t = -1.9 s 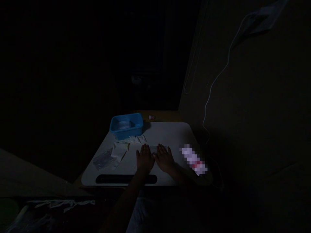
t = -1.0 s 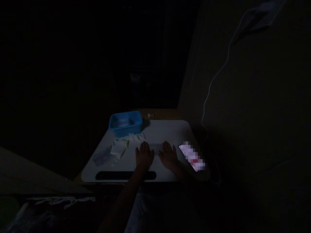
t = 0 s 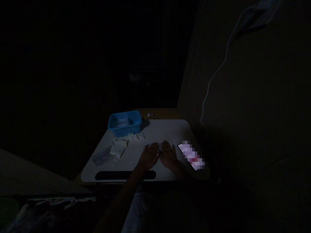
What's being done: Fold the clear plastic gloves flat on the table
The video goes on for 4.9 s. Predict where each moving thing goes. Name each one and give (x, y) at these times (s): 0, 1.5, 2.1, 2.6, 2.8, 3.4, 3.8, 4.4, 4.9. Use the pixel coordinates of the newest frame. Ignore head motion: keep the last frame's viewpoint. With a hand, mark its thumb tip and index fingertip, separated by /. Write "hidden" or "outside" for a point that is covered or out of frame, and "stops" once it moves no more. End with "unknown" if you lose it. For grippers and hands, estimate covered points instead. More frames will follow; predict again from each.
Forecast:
left hand: (158, 154)/(159, 146) (151, 151)/(148, 143) (152, 151)/(147, 143) (151, 150)/(146, 143) (151, 150)/(144, 143) (155, 151)/(154, 145) (154, 150)/(150, 144) stops
right hand: (159, 151)/(162, 143) (152, 151)/(154, 144) unknown

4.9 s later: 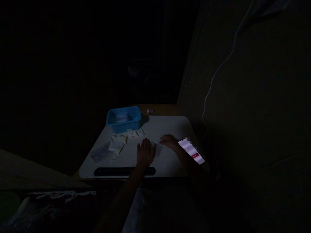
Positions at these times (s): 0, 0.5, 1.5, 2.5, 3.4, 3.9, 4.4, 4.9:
clear plastic glove: (156, 147) (156, 147) (156, 147) (158, 147) (153, 141) (152, 143) stops
right hand: (160, 141)/(161, 139) (160, 141)/(162, 138) (159, 147)/(160, 148) (165, 140)/(162, 139) (156, 143)/(156, 141) (155, 142)/(156, 144) unknown

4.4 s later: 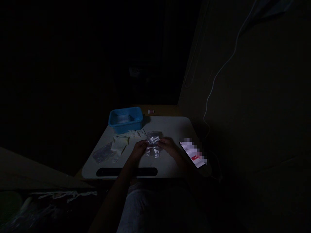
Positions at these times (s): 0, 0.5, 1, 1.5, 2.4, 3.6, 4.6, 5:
left hand: (149, 143)/(149, 145) (149, 145)/(150, 146) (147, 144)/(149, 144) (152, 148)/(154, 141) stops

